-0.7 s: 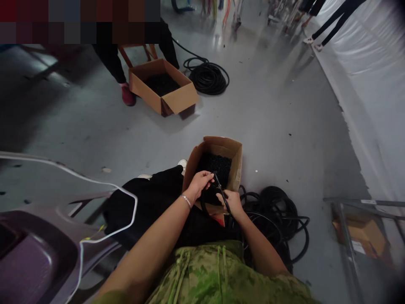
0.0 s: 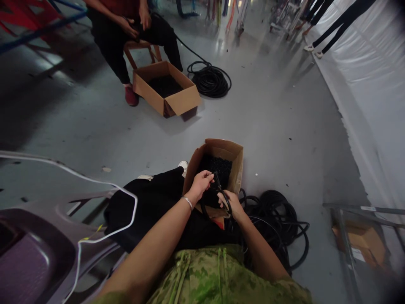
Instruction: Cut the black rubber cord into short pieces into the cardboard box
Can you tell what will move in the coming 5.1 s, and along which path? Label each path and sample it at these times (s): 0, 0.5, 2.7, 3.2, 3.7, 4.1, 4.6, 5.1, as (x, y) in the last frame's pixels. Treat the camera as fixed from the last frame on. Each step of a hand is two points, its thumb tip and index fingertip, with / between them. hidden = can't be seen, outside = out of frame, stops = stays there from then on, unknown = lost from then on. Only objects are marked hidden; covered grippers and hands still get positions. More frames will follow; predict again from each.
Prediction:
black-handled scissors: (223, 193) (223, 192) (223, 205) (233, 204) (240, 203) (240, 201) (207, 189) (207, 199)
long black rubber cord: (204, 191) (204, 191) (205, 195) (224, 195) (237, 194) (237, 194) (203, 176) (190, 181)
left hand: (217, 174)/(213, 177) (216, 174)/(213, 177) (204, 171)/(197, 180) (205, 177)/(205, 175) (198, 174)/(199, 173) (195, 175)/(196, 173) (193, 165)/(197, 172) (189, 162)/(187, 166)
right hand: (217, 193)/(220, 200) (217, 192)/(219, 198) (213, 209)/(215, 206) unknown

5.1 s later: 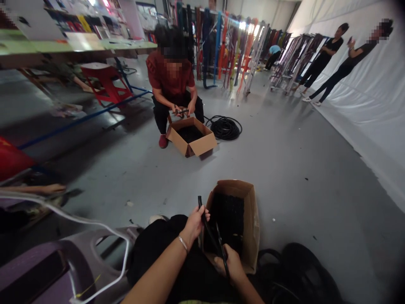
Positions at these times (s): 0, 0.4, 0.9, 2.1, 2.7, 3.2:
black-handled scissors: (222, 247) (244, 268) (236, 245) (231, 231) stops
long black rubber cord: (206, 225) (213, 232) (211, 232) hidden (210, 231) (210, 231)
left hand: (206, 204)/(205, 208) (215, 206)/(213, 210) (218, 204)/(216, 209) unknown
right hand: (214, 257)/(220, 257) (233, 272)/(235, 280) (240, 255)/(241, 249) (226, 232)/(225, 225) (227, 235)/(225, 227) (227, 236)/(225, 229)

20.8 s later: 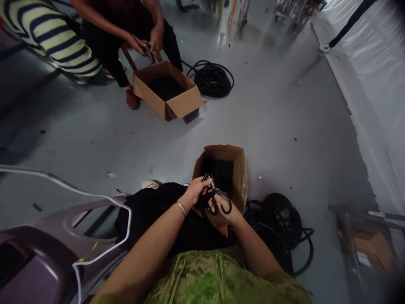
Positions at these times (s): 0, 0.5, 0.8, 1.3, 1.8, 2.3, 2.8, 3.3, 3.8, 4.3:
black-handled scissors: (217, 194) (219, 193) (232, 189) (234, 178) (228, 179) (225, 198) stops
long black rubber cord: (202, 193) (202, 190) (205, 193) (212, 192) (212, 187) (204, 192) stops
left hand: (215, 179)/(209, 183) (215, 178)/(211, 182) (212, 180)/(216, 174) (220, 190)/(222, 182) (218, 184)/(215, 185) (216, 177)/(215, 179) stops
right hand: (215, 194)/(210, 194) (216, 194)/(212, 196) (224, 191)/(224, 190) (224, 177)/(227, 176) (219, 180)/(223, 179) (219, 200)/(221, 202) stops

